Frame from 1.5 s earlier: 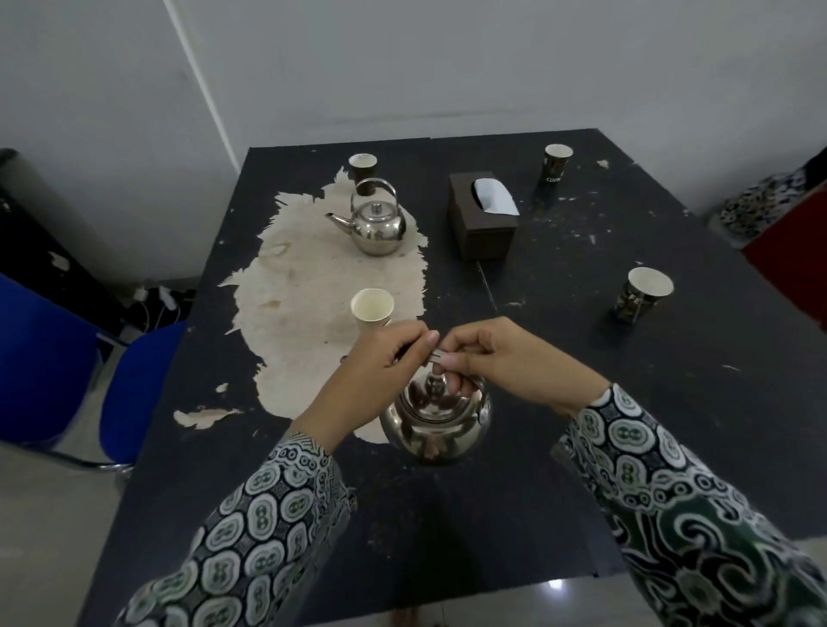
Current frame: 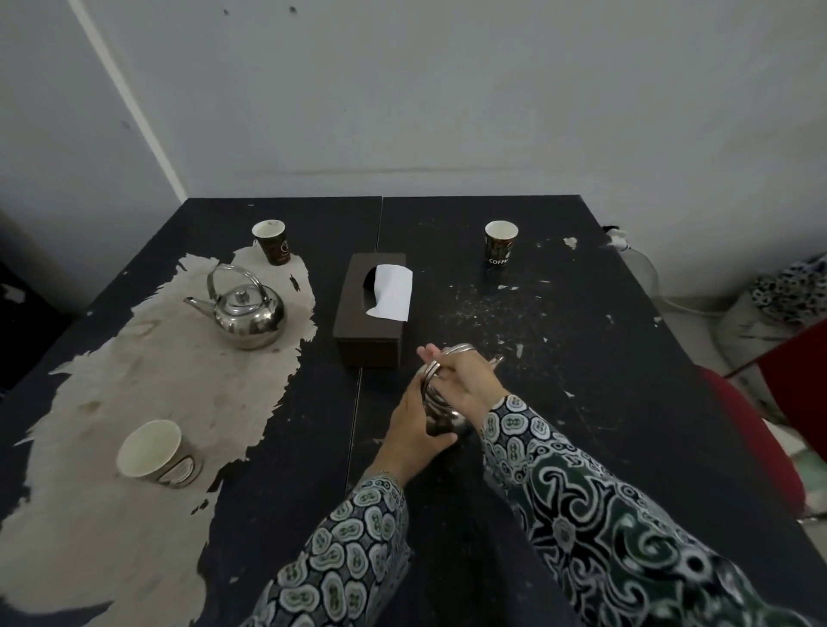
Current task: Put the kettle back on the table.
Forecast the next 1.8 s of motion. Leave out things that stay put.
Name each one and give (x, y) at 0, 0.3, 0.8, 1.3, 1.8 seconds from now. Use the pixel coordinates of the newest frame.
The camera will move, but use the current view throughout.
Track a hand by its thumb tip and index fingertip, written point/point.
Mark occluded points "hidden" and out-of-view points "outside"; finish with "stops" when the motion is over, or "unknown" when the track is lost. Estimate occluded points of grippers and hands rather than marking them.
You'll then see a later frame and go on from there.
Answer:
stainless steel kettle: (447, 396) (454, 386) (483, 336) (503, 310) (512, 307)
left hand: (457, 439)/(424, 369) (459, 434)/(421, 372) (475, 372)/(462, 317) (488, 336)/(479, 292) (498, 341)/(477, 285)
right hand: (429, 362)/(431, 352) (479, 383)/(465, 381) (516, 380)/(502, 331) (531, 349)/(524, 303) (538, 339)/(529, 311)

